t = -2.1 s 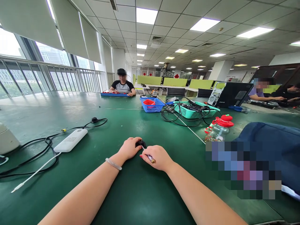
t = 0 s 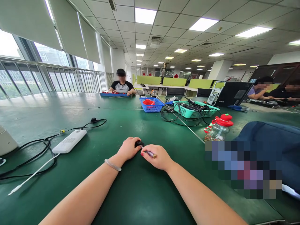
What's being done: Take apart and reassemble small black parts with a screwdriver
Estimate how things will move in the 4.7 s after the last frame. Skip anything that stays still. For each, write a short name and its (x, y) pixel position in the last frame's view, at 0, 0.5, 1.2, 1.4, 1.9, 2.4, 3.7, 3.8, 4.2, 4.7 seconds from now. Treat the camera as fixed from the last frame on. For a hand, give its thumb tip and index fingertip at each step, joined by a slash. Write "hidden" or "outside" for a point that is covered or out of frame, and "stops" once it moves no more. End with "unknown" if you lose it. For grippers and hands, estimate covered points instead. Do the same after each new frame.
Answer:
small screwdriver with clear handle and brass cap: (149, 153) (149, 153) (149, 152) (149, 152) (152, 148) (152, 147) (156, 144) (156, 145) (154, 147) (154, 147)
right hand: (143, 153)/(142, 156) (144, 152)/(142, 155) (144, 152)/(142, 155) (144, 152)/(142, 154) (146, 147)/(143, 149) (147, 146)/(144, 146) (153, 139)/(152, 147) (152, 140)/(152, 148) (150, 143)/(152, 151) (150, 144)/(152, 152)

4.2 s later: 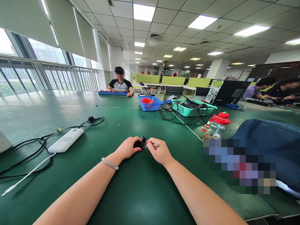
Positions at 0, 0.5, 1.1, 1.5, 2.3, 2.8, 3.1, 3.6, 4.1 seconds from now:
small screwdriver with clear handle and brass cap: (152, 146) (152, 146) (149, 150) (151, 148) (154, 143) (158, 141) (157, 140) (153, 140) (155, 139)
small black plastic housing: (138, 145) (139, 145) (138, 145) (139, 145) (138, 142) (139, 143) (139, 143) (133, 140) hidden
small black insert with metal contacts: (144, 139) (144, 139) (144, 139) (144, 139) (144, 139) (144, 139) (144, 139) (144, 139) (140, 145)
left hand: (140, 149)/(141, 142) (140, 149)/(142, 141) (141, 148)/(144, 141) (141, 148)/(143, 141) (140, 142)/(143, 136) (129, 139)/(132, 135) (132, 140)/(134, 138) (135, 142)/(135, 138) (144, 147)/(143, 140)
right hand: (148, 141)/(150, 150) (147, 143)/(150, 150) (143, 147)/(143, 153) (147, 144)/(146, 149) (150, 139)/(149, 145) (156, 134)/(157, 143) (153, 135)/(154, 141) (150, 140)/(149, 141) (156, 134)/(153, 139)

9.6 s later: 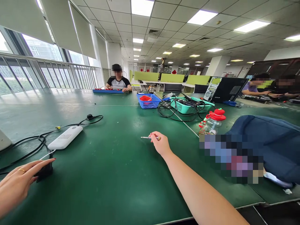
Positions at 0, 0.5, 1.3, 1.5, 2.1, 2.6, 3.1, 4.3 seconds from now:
small screwdriver with clear handle and brass cap: (150, 137) (151, 138) (148, 135) (149, 137) (143, 152) stops
black rectangular plastic block: hidden hidden (133, 144) (138, 141) stops
right hand: (151, 134)/(149, 138) (151, 134)/(149, 138) (147, 135)/(146, 135) (147, 139)/(144, 136) (140, 150)/(140, 153) stops

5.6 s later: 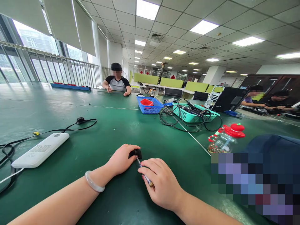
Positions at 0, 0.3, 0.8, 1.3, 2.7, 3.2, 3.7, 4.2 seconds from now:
small screwdriver with clear handle and brass cap: (145, 173) (145, 174) (146, 173) (140, 168) (140, 168) (140, 165) stops
right hand: (146, 175)/(138, 172) (145, 174)/(139, 172) (144, 173)/(140, 168) (146, 182)/(133, 183) (142, 181)/(137, 183) (146, 178)/(139, 182) (148, 179)/(140, 185) (148, 181)/(139, 185)

